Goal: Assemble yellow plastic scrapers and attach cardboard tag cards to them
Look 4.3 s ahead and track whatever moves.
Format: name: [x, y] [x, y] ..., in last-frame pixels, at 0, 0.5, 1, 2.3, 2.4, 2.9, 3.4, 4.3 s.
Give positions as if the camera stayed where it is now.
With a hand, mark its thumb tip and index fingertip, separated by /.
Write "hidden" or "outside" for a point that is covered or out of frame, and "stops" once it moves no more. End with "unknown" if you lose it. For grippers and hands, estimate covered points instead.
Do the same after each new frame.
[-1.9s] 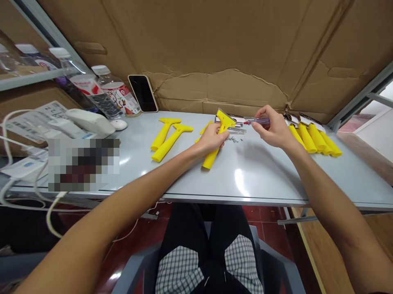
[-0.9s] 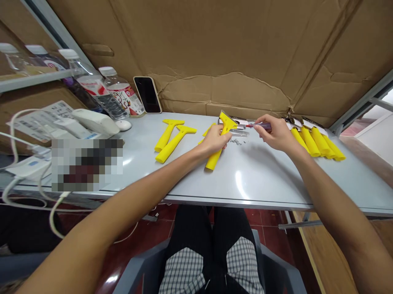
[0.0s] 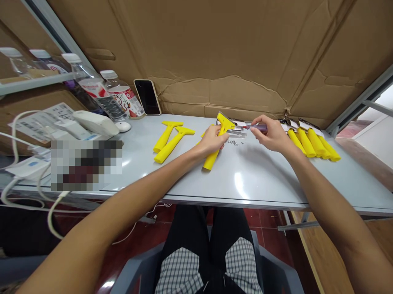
right hand: [248, 131]/[252, 128] [248, 131]/[253, 128] [251, 133]/[255, 128] [251, 129]/[253, 130] [251, 126]/[255, 131] [251, 126]/[257, 133] [250, 129]/[254, 133] [250, 135]/[252, 138]

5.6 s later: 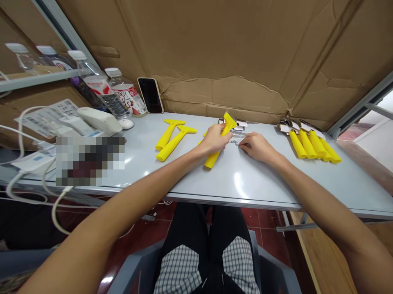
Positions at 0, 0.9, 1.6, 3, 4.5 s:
yellow plastic scraper: [220, 140] [225, 139] [228, 140] [231, 140] [219, 135]
left hand: [229, 136]/[227, 136] [238, 132]/[237, 133] [238, 138]/[237, 137] [234, 143]/[245, 138] [229, 124]/[227, 118]
right hand: [241, 145]/[238, 147] [250, 126]/[255, 128] [240, 137]/[247, 136] [240, 139]/[244, 137] [248, 142]/[244, 142]

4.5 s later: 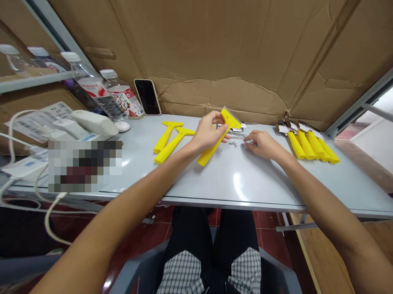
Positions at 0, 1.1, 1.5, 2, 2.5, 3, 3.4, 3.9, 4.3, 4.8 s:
yellow plastic scraper: [218, 137] [217, 139] [216, 139] [218, 143] [225, 157] stops
left hand: [228, 126]/[226, 120] [227, 125]/[224, 122] [228, 126]/[224, 122] [229, 131]/[228, 126] [244, 142]/[240, 140] [240, 141]/[240, 137] [240, 143]/[240, 139] [241, 145]/[240, 140] [242, 144]/[242, 140] [244, 144]/[242, 139]
right hand: [247, 143]/[243, 143] [245, 146]/[237, 145] [246, 146]/[240, 150] [246, 140]/[242, 141] [240, 140]/[242, 140] [242, 138]/[245, 136] stops

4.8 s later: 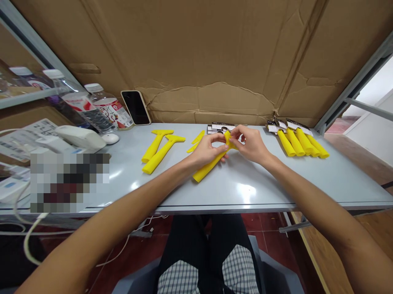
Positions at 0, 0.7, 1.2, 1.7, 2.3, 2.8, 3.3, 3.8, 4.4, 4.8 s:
small purple-handled screwdriver: hidden hidden hidden [250, 142] [245, 128] [242, 137] stops
left hand: [233, 146]/[231, 142] [230, 145]/[230, 141] [229, 143]/[229, 141] [224, 140]/[224, 138] [222, 140]/[222, 137] stops
right hand: [231, 139]/[231, 139] [230, 138]/[234, 135] [233, 135]/[237, 134] [249, 146]/[244, 142] [248, 132]/[241, 129] [244, 140]/[236, 138] [246, 138]/[240, 138] [241, 137]/[239, 137] stops

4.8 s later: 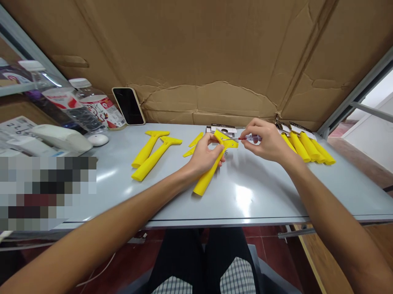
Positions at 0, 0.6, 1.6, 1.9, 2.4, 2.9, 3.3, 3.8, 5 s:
yellow plastic scraper: [212, 166] [211, 166] [209, 163] [208, 161] stops
right hand: [245, 139]/[242, 141] [245, 139]/[241, 141] [245, 136]/[238, 138] [245, 135]/[239, 136] [244, 129]/[244, 135] [240, 137]/[240, 139] [242, 141]/[246, 135] [239, 139]/[244, 134] [234, 138]/[238, 133]

